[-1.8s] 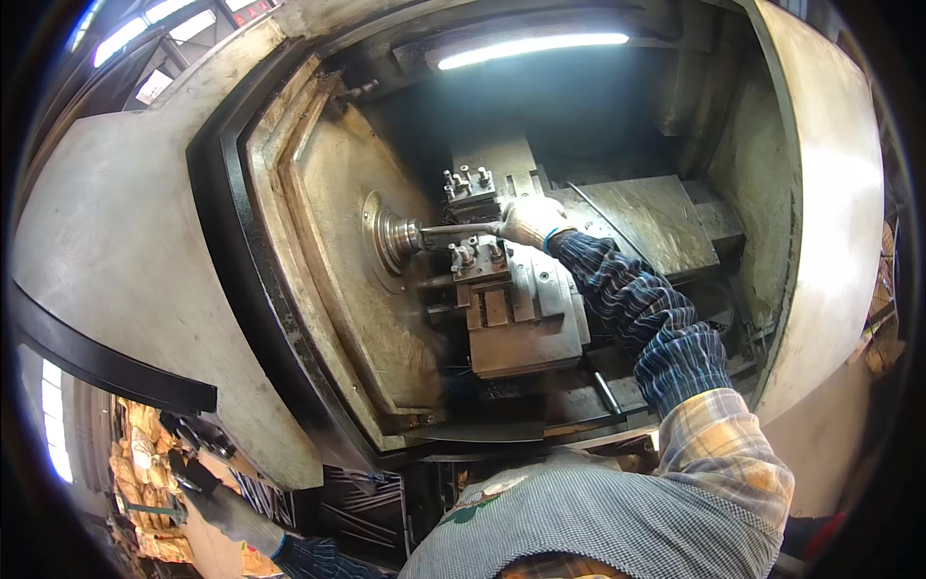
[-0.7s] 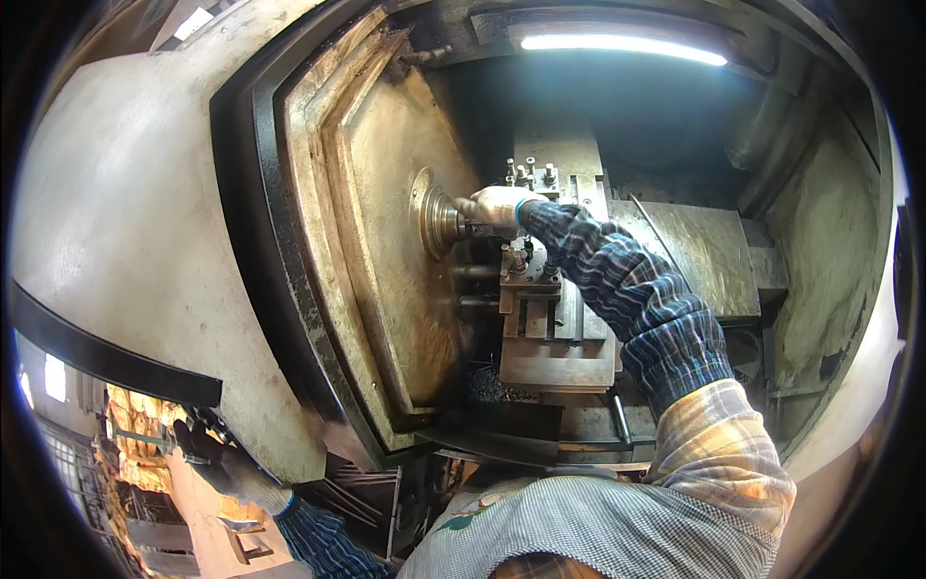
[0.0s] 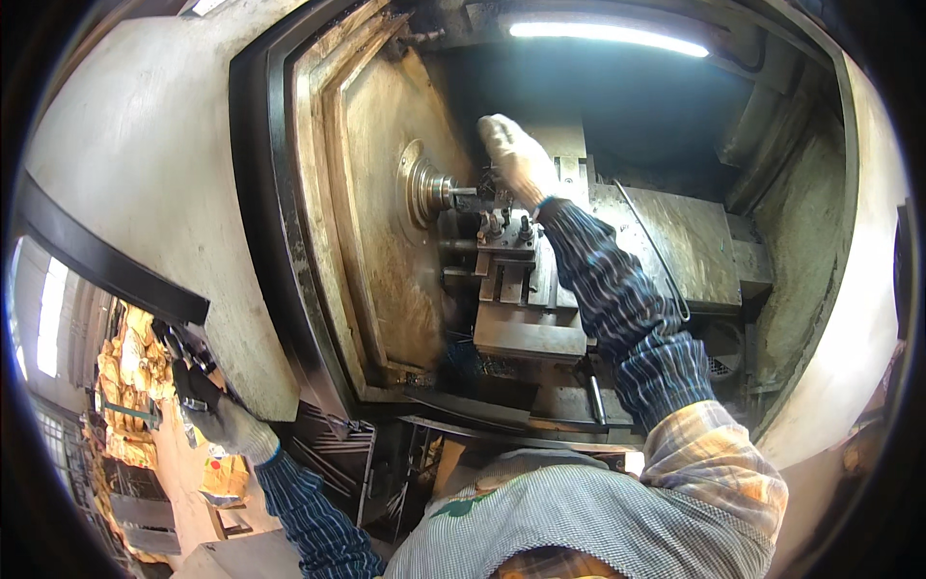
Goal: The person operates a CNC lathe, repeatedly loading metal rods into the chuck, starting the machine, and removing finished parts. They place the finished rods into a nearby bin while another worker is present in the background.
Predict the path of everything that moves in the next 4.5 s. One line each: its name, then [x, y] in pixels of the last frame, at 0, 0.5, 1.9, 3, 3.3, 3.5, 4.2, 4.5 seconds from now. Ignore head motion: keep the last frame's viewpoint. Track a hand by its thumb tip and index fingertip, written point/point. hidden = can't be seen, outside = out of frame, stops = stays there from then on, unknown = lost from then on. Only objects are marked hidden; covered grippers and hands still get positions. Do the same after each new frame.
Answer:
steel rod: hidden [225, 438] [685, 405] hidden hidden hidden hidden hidden
yellow cushioned stool: hidden hidden [630, 561] [630, 561] [633, 574] outside outside outside
left hand: [198, 385]/[179, 372] [182, 402]/[172, 386] [655, 394]/[708, 430] [805, 325]/[822, 322] [789, 294]/[805, 254] [795, 298]/[804, 252] [802, 307]/[809, 258] [805, 314]/[807, 258]
right hand: [483, 132]/[491, 122] [536, 346]/[523, 321] [646, 534]/[648, 519] outside outside outside outside outside

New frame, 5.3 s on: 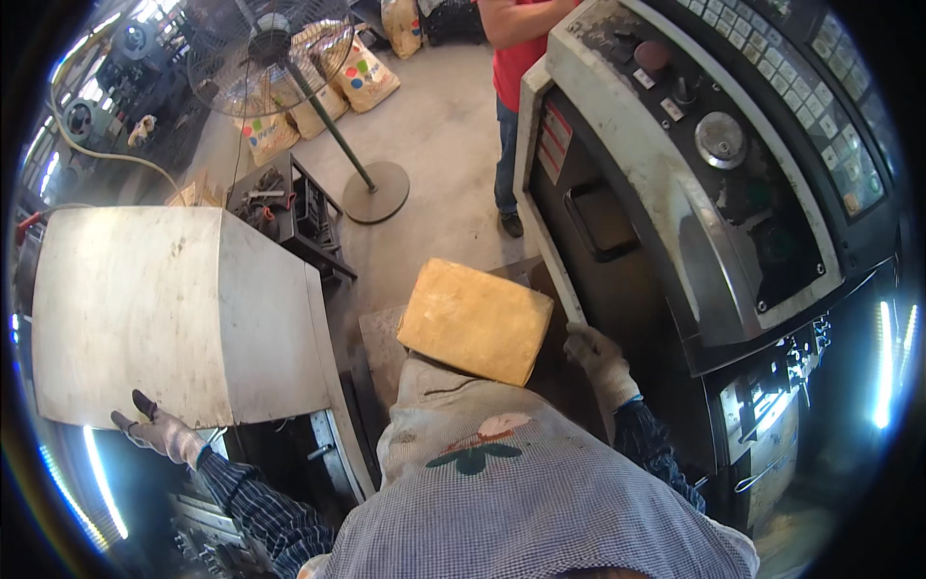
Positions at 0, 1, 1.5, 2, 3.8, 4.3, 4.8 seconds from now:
steel rod: hidden hidden hidden hidden [769, 419] [769, 419] [774, 400]
yellow cushioned stool: [475, 320] [475, 320] [475, 320] [482, 315] [525, 325] stops
right hand: [572, 342]/[571, 330] [644, 244]/[591, 218] [485, 271]/[463, 280] [574, 312]/[553, 315] [477, 378]/[473, 374] [707, 462]/[705, 447] [752, 414]/[754, 415]

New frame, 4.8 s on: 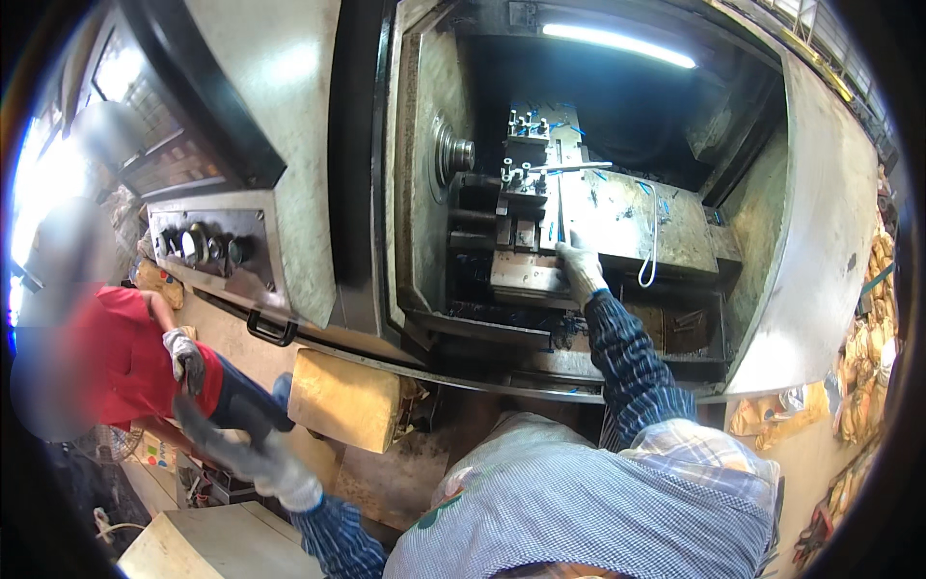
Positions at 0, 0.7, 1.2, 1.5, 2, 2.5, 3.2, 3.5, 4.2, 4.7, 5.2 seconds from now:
steel rod: [561, 211] [521, 162] [509, 162] [512, 166] [504, 162] [474, 155] stops
steel rod: [572, 166] hidden hidden hidden hidden hidden [555, 154] [555, 162] [551, 163] [545, 153] [520, 143]
left hand: [228, 402]/[176, 399] [220, 251]/[197, 238] [214, 258]/[192, 249] [208, 272]/[186, 265] [202, 296]/[178, 282] [205, 293]/[186, 277] [195, 287]/[162, 270] [186, 290]/[152, 269] unknown
right hand: [560, 243]/[569, 238] [552, 176]/[560, 172] [534, 169]/[536, 167] [549, 177]/[551, 172] [530, 168]/[532, 172] [475, 167]/[487, 167] [527, 158]/[531, 161] [568, 175]/[576, 152] [564, 195]/[563, 179] [570, 184]/[566, 169] [545, 166]/[546, 153]

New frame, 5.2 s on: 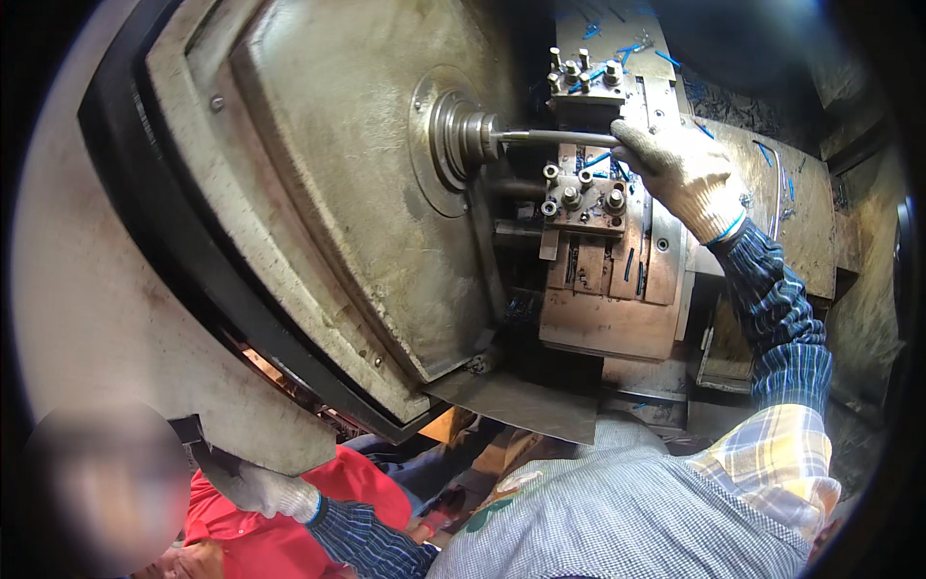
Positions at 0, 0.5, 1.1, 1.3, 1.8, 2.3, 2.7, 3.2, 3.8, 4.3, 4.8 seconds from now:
steel rod: [572, 139] [630, 82] [559, 343] [451, 486] outside outside outside [697, 557] [716, 509] [705, 513] hidden
left hand: [218, 441]/[193, 441] [222, 427]/[201, 420] [444, 504]/[390, 488] [450, 537]/[417, 495] outside/[436, 561] outside outside [698, 574]/[698, 563] [721, 524]/[720, 516] [707, 515]/[703, 510] [668, 521]/[670, 513]
right hand: [624, 152]/[623, 126] [692, 159]/[688, 142] [552, 408]/[538, 409] [486, 497]/[479, 473] [462, 562]/[442, 541] [448, 558]/[433, 553] [455, 563]/[453, 563] [462, 576]/[463, 573] outside outside outside

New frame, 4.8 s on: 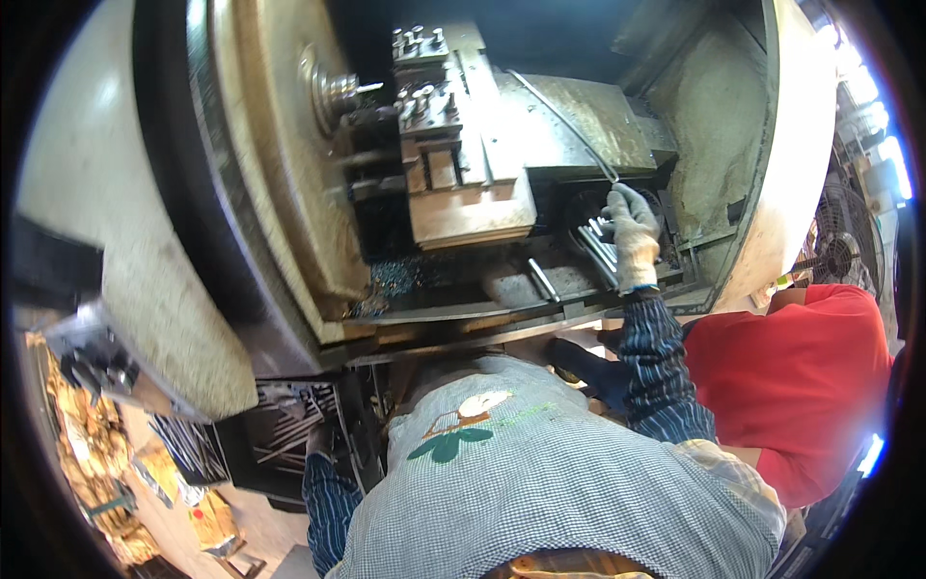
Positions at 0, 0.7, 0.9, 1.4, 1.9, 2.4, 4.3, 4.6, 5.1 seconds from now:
steel rod: [370, 88] [370, 88] [370, 88] [365, 77] [362, 90] [518, 61] hidden hidden [117, 431]
steel rod: hidden hidden hidden [610, 257] [613, 259] [607, 254] [408, 93] [402, 91] [380, 79]
left hand: [329, 423]/[333, 423] [165, 404]/[104, 392] [423, 82]/[368, 32] [387, 70]/[366, 51] [359, 94]/[358, 90] [525, 67]/[528, 58] [119, 442]/[99, 420] [144, 442]/[106, 435] [133, 410]/[94, 401]
right hand: [611, 192]/[612, 187] [593, 250]/[593, 248] [596, 254]/[597, 253] [588, 252]/[590, 251] [597, 262]/[613, 258] [591, 260]/[599, 262] [452, 93]/[453, 85] [434, 95]/[445, 91] [382, 91]/[376, 94]

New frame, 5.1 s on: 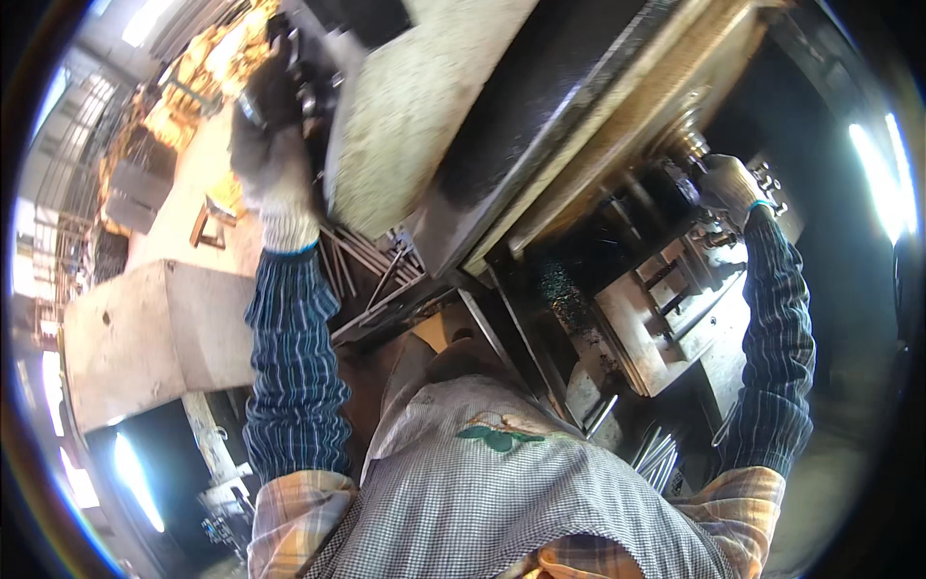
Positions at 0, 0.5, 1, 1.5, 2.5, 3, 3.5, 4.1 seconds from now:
steel rod: [252, 113] [292, 123] [184, 373] [225, 453] [237, 456] [230, 476] [222, 526] [226, 564]
bunch of steel rods: hidden hidden [202, 337] [309, 263] [320, 258] [326, 259] [219, 359] [209, 462]
left hand: [282, 121]/[261, 79] [286, 145]/[274, 107] [150, 360]/[155, 332] [186, 444]/[193, 432] [204, 452]/[210, 446] [210, 477]/[216, 470] [211, 525]/[214, 513] [214, 562]/[216, 553]
right hand: [696, 174]/[691, 170] [711, 158]/[720, 127] [380, 325]/[389, 305] [359, 281]/[377, 258] [367, 272]/[375, 247] [359, 251]/[365, 251] [296, 325]/[282, 311] [244, 452]/[240, 444]

